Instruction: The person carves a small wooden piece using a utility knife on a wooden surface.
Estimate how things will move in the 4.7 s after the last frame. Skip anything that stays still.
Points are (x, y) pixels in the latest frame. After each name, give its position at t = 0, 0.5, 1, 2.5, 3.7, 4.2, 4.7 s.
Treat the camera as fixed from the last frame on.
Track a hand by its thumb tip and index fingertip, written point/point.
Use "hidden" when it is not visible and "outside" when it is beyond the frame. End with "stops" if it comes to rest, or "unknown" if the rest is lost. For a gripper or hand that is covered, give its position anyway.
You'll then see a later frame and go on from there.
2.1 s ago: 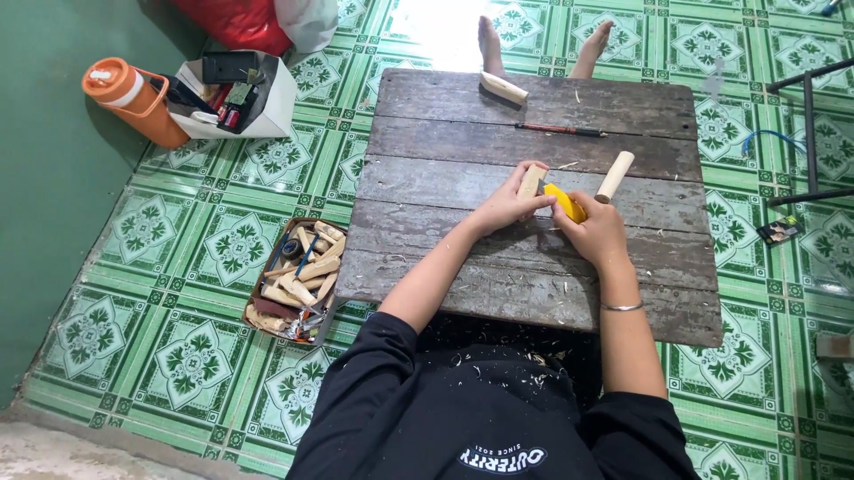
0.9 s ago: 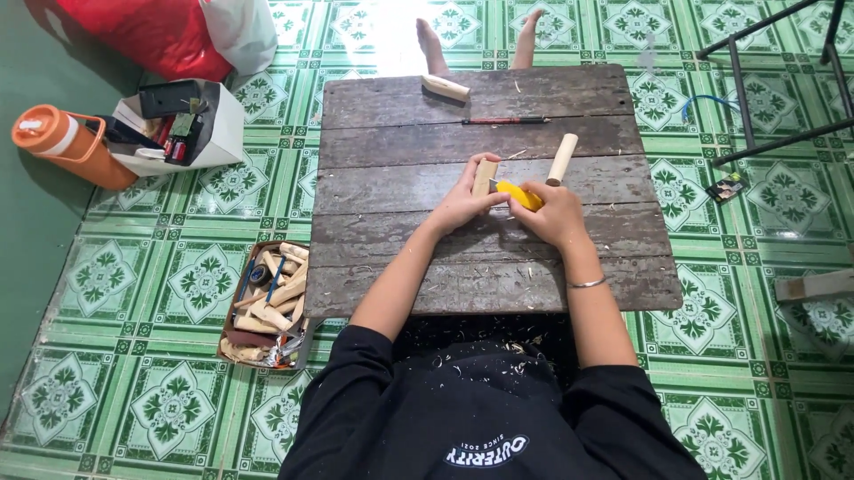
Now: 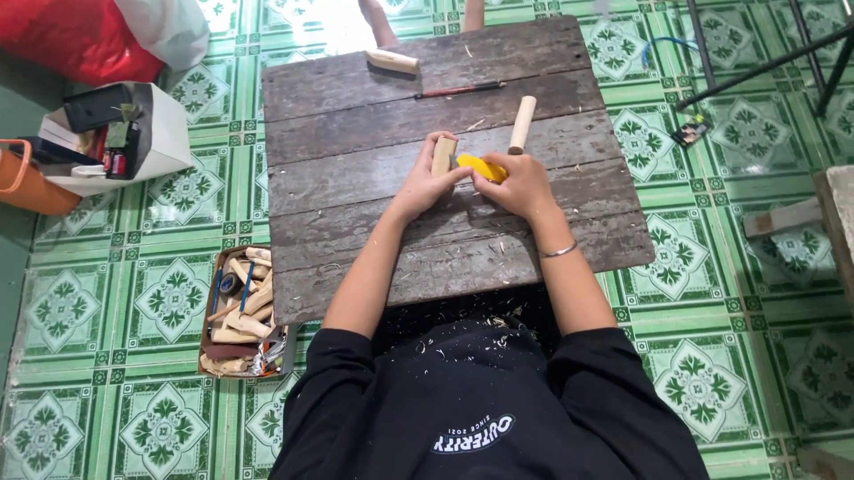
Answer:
left hand: (474, 173)/(455, 137) (472, 176)/(457, 136) (471, 171)/(454, 139) (468, 165)/(440, 128) (465, 167)/(450, 135) (471, 171)/(453, 142) (465, 162)/(444, 134)

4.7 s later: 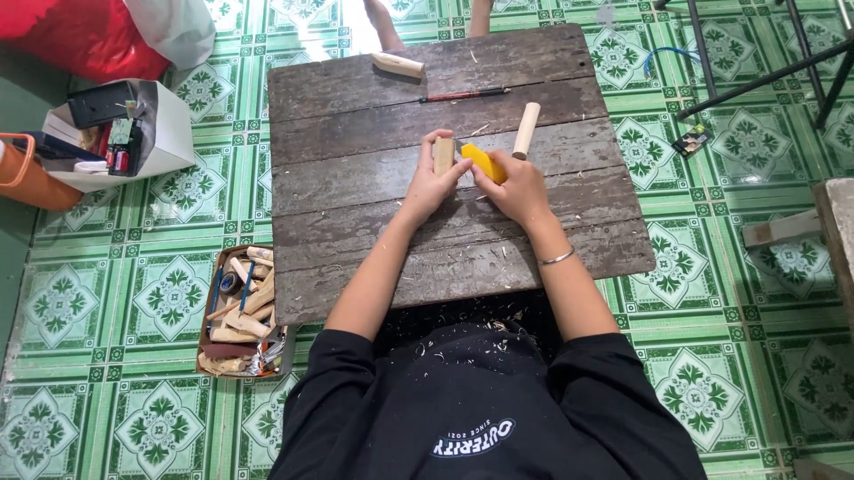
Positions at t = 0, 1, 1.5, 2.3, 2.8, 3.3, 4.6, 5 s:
left hand: (469, 162)/(449, 133) (437, 140)/(457, 134) (432, 137)/(461, 139) (475, 170)/(460, 138) (472, 164)/(457, 141) (482, 176)/(462, 132) (479, 170)/(465, 140) (478, 165)/(466, 138)
right hand: (475, 171)/(486, 156) (472, 186)/(480, 173) (477, 178)/(487, 163) stops

